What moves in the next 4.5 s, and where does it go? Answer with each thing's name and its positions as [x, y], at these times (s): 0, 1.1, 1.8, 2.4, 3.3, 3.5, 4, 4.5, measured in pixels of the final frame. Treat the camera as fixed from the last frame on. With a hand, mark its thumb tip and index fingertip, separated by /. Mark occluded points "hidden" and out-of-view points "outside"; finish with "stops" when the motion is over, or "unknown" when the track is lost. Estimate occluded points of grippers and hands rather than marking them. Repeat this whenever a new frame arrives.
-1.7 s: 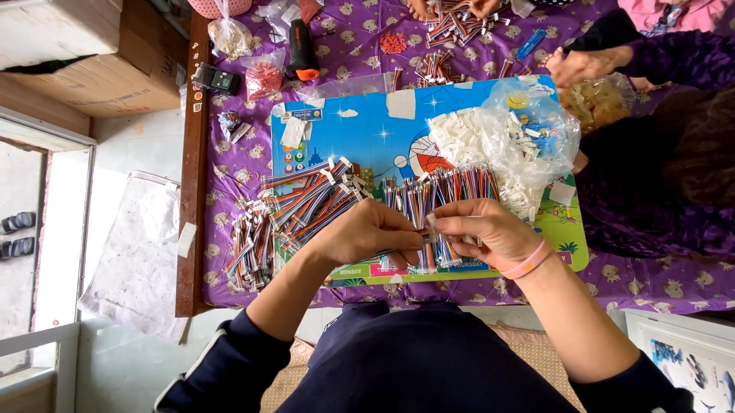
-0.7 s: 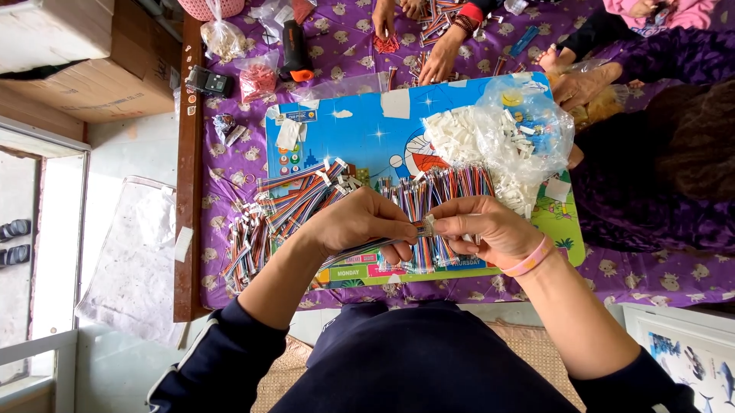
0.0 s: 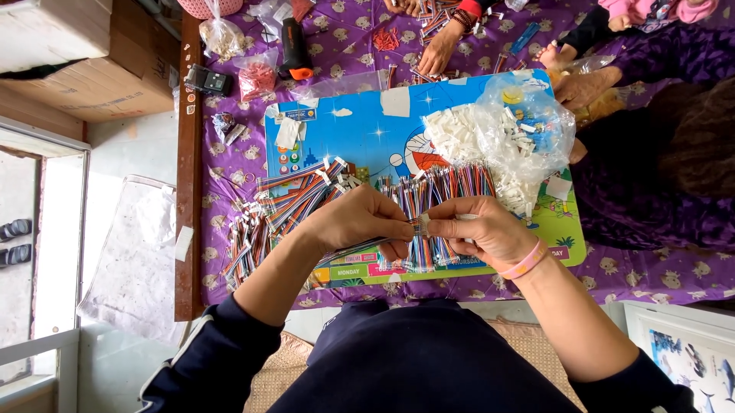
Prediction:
handful of white plastic connectors: [466, 219] [466, 217] [460, 220] [459, 221] [453, 225] [455, 223] hidden hidden
left hand: [412, 232]/[414, 239] [415, 237]/[417, 243] [414, 240]/[414, 245] [413, 242]/[413, 247] [410, 235]/[409, 246] [402, 234]/[404, 250] [411, 221]/[406, 240] [411, 222]/[406, 229]

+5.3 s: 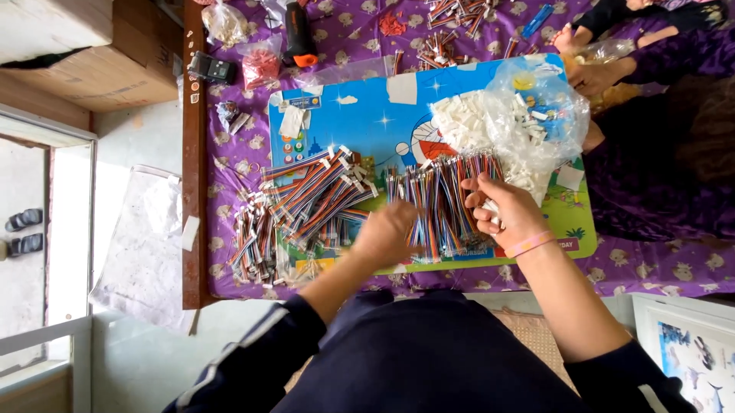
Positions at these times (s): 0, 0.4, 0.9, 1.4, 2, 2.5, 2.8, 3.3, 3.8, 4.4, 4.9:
multicolored ribbon cable: hidden hidden [426, 221] [419, 214] [401, 186] [392, 192] [396, 195] [404, 246] [405, 252] [388, 242] [384, 251]
handful of white plastic connectors: [491, 212] [483, 226] [473, 243] [462, 260] hidden hidden hidden hidden hidden [462, 232] [457, 222]
left hand: [429, 248]/[422, 215] [426, 228]/[427, 222] [422, 234]/[425, 233] [406, 199]/[423, 231] [427, 218]/[424, 236] [395, 178]/[405, 178] [387, 165]/[403, 165] [444, 204]/[431, 226] [444, 213]/[426, 238] [420, 204]/[424, 210] [419, 222]/[422, 232]
right hand: [479, 176]/[463, 185] [438, 219]/[432, 237] [429, 216]/[429, 237] [436, 227]/[426, 235] [419, 242]/[422, 253] [419, 244]/[434, 261] [424, 245]/[439, 264] [429, 183]/[420, 189] [427, 192]/[420, 196] [440, 178]/[424, 184] [440, 207]/[425, 194]

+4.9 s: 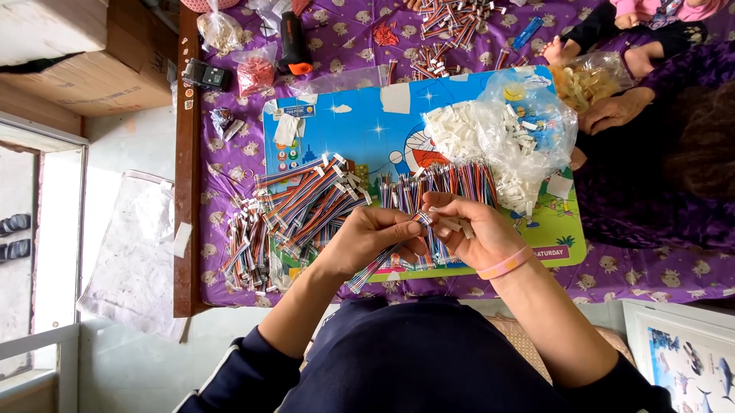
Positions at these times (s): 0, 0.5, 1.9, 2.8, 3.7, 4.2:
multicolored ribbon cable: [385, 255] [382, 257] [364, 256] [359, 253] [362, 256] [361, 259]
white plastic connector: [434, 216] [429, 225] [428, 241] [422, 230] [425, 234] [424, 238]
left hand: [420, 226]/[423, 236] [422, 233]/[425, 243] [415, 255]/[417, 261] [411, 242]/[413, 250] [415, 248]/[415, 258] [407, 250]/[411, 266]
right hand: [440, 211]/[426, 198] [429, 223]/[420, 214] [437, 247]/[425, 233] [425, 235]/[420, 225] [424, 241]/[424, 236] [423, 242]/[420, 237]

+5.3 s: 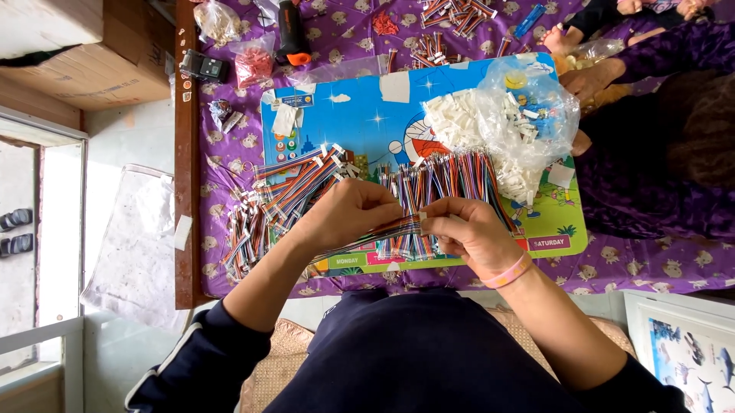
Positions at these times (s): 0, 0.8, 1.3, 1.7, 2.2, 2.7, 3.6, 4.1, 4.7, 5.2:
multicolored ribbon cable: [367, 237] [372, 230] [363, 225] [318, 208] hidden hidden hidden hidden hidden hidden
multicolored ribbon cable: hidden hidden hidden hidden [418, 209] [408, 173] [399, 237] [384, 247] [373, 238] [365, 245]
handful of white plastic connectors: hidden hidden hidden hidden hidden hidden hidden hidden [443, 201] [439, 221]
left hand: [395, 208]/[396, 220] [407, 203]/[405, 217] [404, 210]/[405, 220] [354, 188]/[345, 170] [415, 218]/[413, 228] [432, 210]/[438, 216] [431, 196]/[430, 203] [427, 198]/[431, 205] [402, 196]/[408, 198] [403, 215]/[405, 223]
right hand: [420, 225]/[419, 219] [423, 219]/[423, 213] [414, 222]/[416, 216] [443, 222]/[443, 232] [442, 225]/[441, 233] [430, 226]/[427, 236] [416, 175]/[415, 187] [416, 176]/[416, 184] [434, 177]/[422, 171] [427, 203]/[412, 198]

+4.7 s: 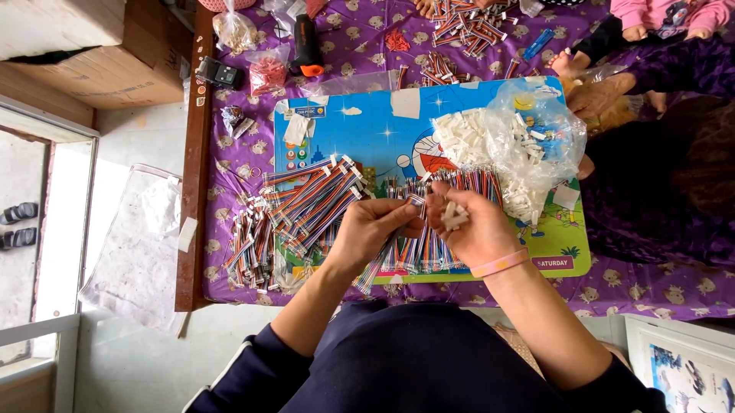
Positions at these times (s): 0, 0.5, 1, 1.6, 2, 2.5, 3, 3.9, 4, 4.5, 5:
multicolored ribbon cable: [385, 249] [376, 256] [376, 249] [374, 245] [387, 246] [387, 249] [369, 252] [343, 251] [344, 248] [349, 233] [355, 224]
white plastic connector: hidden [428, 222] [429, 224] [437, 227] [446, 226] [443, 220] [428, 221] [405, 218] [403, 223] [407, 210] [410, 211]
handful of white plastic connectors: [454, 216] [449, 235] [461, 246] hidden hidden hidden hidden hidden hidden hidden hidden
left hand: [415, 209]/[421, 212] [416, 228]/[417, 236] [422, 231]/[426, 240] [427, 241]/[428, 246] [439, 241]/[439, 245] [437, 236]/[435, 238] [422, 237]/[421, 239] [397, 231]/[396, 241] [395, 237]/[393, 244] [392, 218]/[396, 231] [402, 216]/[396, 226]
right hand: [447, 192]/[435, 185] [438, 218]/[423, 211] [432, 233]/[419, 226] [446, 230]/[435, 225] [456, 227]/[443, 223] [455, 221]/[442, 217] [436, 222]/[426, 221] [407, 221]/[404, 219] [400, 228]/[399, 227] [408, 215]/[403, 210] [413, 214]/[411, 209]

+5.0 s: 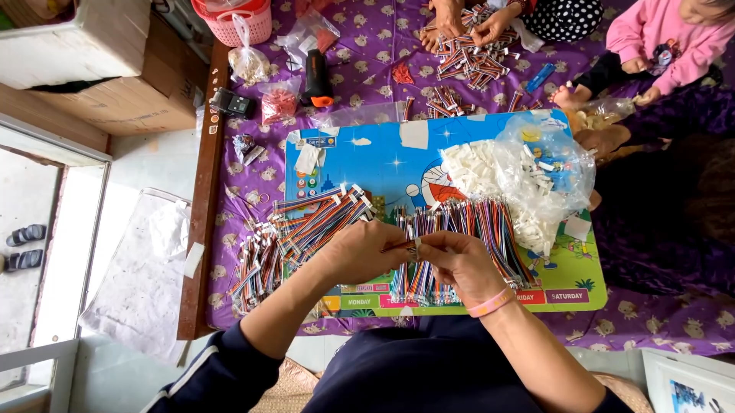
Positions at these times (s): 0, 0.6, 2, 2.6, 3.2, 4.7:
multicolored ribbon cable: hidden hidden [414, 236] [405, 251] [410, 278] [389, 283]
left hand: [409, 252]/[403, 261] [410, 248]/[414, 260] [435, 246]/[427, 266] [411, 208]/[419, 211] [440, 245]/[440, 256] [424, 248]/[425, 259]
right hand: [420, 249]/[417, 243] [429, 246]/[425, 243] [425, 288]/[430, 299] [433, 275]/[431, 290] [435, 222]/[430, 239] [442, 243]/[427, 225]

